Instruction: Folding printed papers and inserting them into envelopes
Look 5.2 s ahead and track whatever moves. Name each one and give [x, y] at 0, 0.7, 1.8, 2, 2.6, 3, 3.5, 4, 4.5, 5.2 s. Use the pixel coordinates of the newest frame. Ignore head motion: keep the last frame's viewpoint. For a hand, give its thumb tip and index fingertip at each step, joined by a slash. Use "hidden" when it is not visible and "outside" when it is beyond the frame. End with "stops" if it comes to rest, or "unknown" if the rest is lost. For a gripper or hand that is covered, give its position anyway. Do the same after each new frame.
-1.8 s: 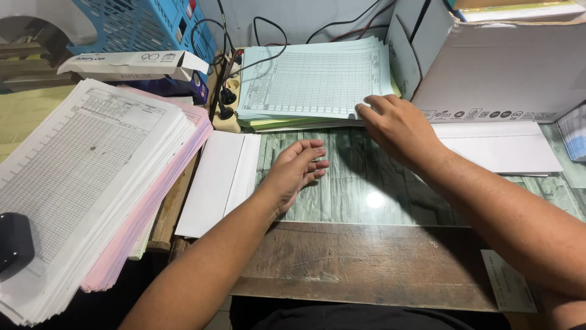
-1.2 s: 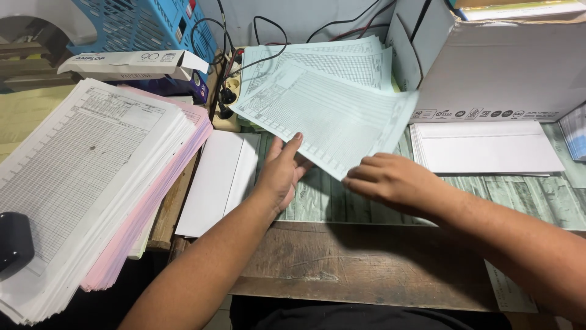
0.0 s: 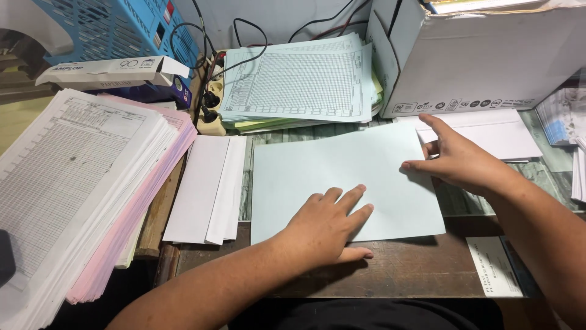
light blue printed sheet: [343, 186] [330, 196] [337, 197] stops
left hand: [372, 254]/[369, 205] [347, 237]/[351, 182] [348, 225]/[333, 166] [348, 225]/[333, 165] [353, 226]/[338, 165] [352, 226]/[341, 164] [353, 227]/[340, 165] [354, 242]/[339, 165] stops
right hand: [403, 167]/[418, 114] [384, 183]/[381, 159] [366, 213]/[358, 176] [365, 213]/[358, 174] [360, 222]/[352, 173] [359, 222]/[351, 173] [360, 223]/[351, 174] [363, 239]/[353, 174] stops

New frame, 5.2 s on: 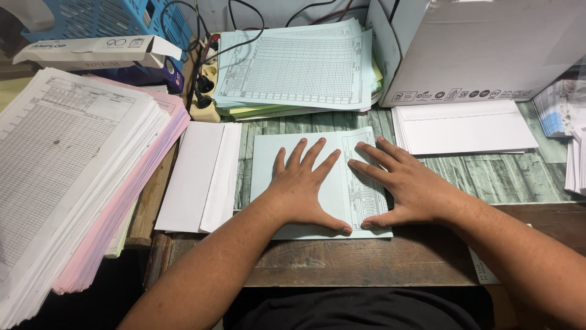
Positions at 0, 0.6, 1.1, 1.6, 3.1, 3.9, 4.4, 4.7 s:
light blue printed sheet: [335, 186] [334, 187] [330, 185] [332, 186] [333, 183] [348, 154] [345, 184] [348, 184]
left hand: [353, 234]/[337, 153] [352, 235]/[336, 154] [347, 237]/[336, 150] [348, 235]/[338, 149] [353, 238]/[335, 146] [221, 147]/[227, 82] [330, 179]/[330, 153] [341, 203]/[342, 166]
right hand: [360, 231]/[350, 162] [363, 184]/[363, 141] [416, 299]/[383, 239] [364, 203]/[367, 157] [360, 197]/[364, 130] [403, 181]/[403, 171] [401, 196]/[368, 196] [402, 194]/[373, 179]

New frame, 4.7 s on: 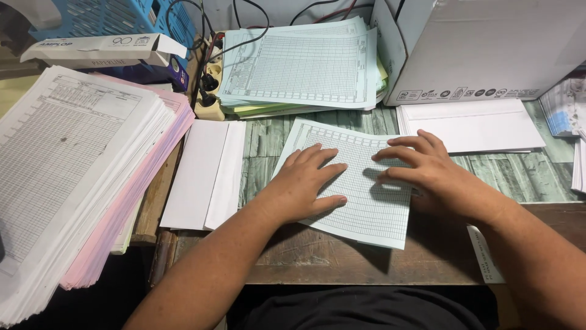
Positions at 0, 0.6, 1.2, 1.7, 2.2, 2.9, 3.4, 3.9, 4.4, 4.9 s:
light blue printed sheet: [353, 183] [351, 182] [350, 187] [334, 188] stops
left hand: [345, 202]/[346, 165] [346, 202]/[344, 167] [342, 199]/[342, 168] [345, 197]/[341, 160] [338, 196]/[333, 162] [339, 198]/[337, 161] stops
right hand: [406, 193]/[377, 178] [380, 187]/[396, 117] [369, 177]/[366, 170] [358, 202]/[343, 175] [358, 202]/[352, 163] [363, 202]/[358, 160] [364, 205]/[360, 159] [364, 205]/[360, 159] [359, 205]/[358, 159] [360, 209]/[358, 159]

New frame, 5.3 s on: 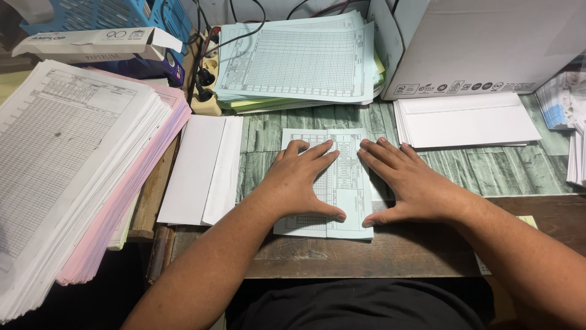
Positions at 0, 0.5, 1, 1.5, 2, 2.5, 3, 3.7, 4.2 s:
light blue printed sheet: [330, 183] [329, 184] [328, 183] [329, 183] [328, 181] [327, 181] [342, 162] [334, 176] [336, 174]
left hand: [345, 220]/[336, 155] [345, 221]/[336, 154] [344, 222]/[337, 151] [344, 222]/[337, 150] [345, 221]/[335, 148] [347, 223]/[337, 133] [352, 194]/[317, 105] [306, 146]/[285, 118] [315, 161]/[287, 130]
right hand: [360, 227]/[357, 151] [353, 201]/[358, 144] [367, 270]/[361, 182] [367, 256]/[365, 203] [352, 173]/[353, 131] [357, 164]/[365, 109] [371, 158]/[371, 114] [386, 186]/[368, 190] [363, 185]/[360, 159]

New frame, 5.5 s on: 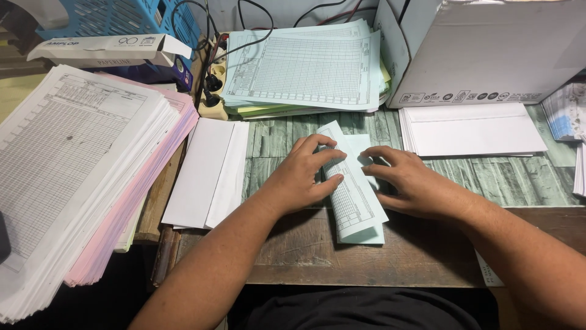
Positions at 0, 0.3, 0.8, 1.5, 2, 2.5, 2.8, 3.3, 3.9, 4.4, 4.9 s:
left hand: [339, 179]/[342, 158] [340, 185]/[340, 154] [350, 192]/[352, 152] [349, 198]/[352, 169] [350, 200]/[353, 170] [350, 200]/[354, 170] [350, 201]/[353, 169] [351, 202]/[353, 170] [350, 205]/[350, 164] [345, 247]/[335, 154] [342, 253]/[339, 151]
right hand: [373, 194]/[361, 176] [374, 193]/[370, 160] [375, 193]/[369, 158] [372, 195]/[367, 156] [372, 198]/[368, 156] [370, 198]/[369, 155] [370, 198]/[367, 155] [376, 197]/[367, 153] [361, 216]/[355, 160] stops

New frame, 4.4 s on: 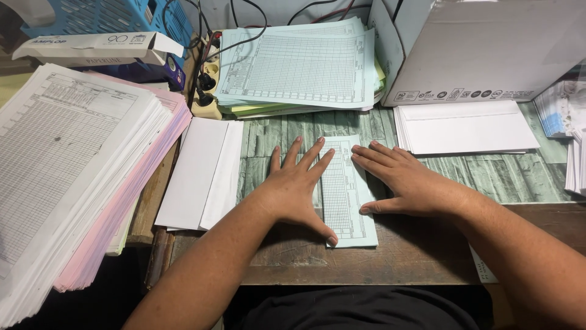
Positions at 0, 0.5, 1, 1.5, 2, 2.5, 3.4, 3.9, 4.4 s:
light blue printed sheet: [348, 191] [347, 191] [347, 191] [347, 191] [348, 191] [347, 191] [358, 187] [359, 188] [359, 207]
white envelope: [468, 127] [468, 127] [468, 127] [468, 127] [468, 127] [468, 127] [470, 125] [435, 153] [400, 172]
left hand: [342, 245]/[330, 152] [338, 252]/[335, 150] [335, 180]/[333, 149] [336, 194]/[326, 140] [339, 211]/[323, 140] [315, 147]/[303, 118] [353, 201]/[353, 177] [356, 210]/[355, 177] [353, 221]/[339, 190]
right hand: [355, 214]/[350, 158] [356, 215]/[350, 159] [356, 214]/[350, 159] [356, 215]/[350, 159] [356, 214]/[350, 158] [355, 214]/[351, 159] [436, 152]/[431, 147] [431, 163]/[414, 144] [371, 197]/[371, 134]

